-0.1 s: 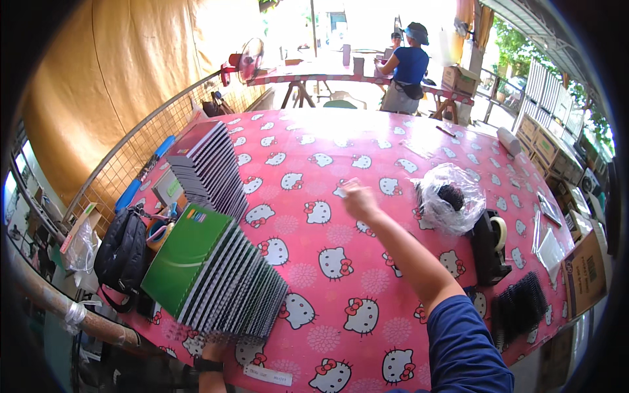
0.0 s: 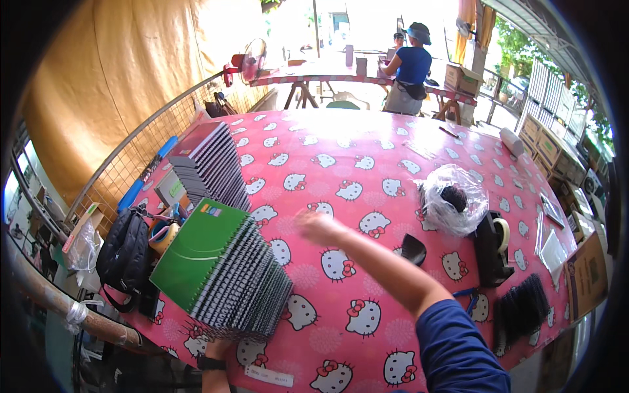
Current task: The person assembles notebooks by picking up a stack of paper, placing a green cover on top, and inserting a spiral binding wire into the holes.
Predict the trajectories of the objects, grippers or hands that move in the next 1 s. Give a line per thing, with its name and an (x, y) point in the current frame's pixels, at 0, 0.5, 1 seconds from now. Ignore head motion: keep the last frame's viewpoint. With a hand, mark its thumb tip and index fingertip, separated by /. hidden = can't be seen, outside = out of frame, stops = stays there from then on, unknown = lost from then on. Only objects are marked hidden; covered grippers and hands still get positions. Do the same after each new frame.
stack of green spiral notebooks: (220, 270) (222, 279) (273, 223)
left hand: (235, 330)/(234, 320) (234, 336)/(230, 326) (270, 293)/(275, 293)
right hand: (313, 231)/(307, 221) (312, 244)/(298, 227) (324, 259)/(318, 242)

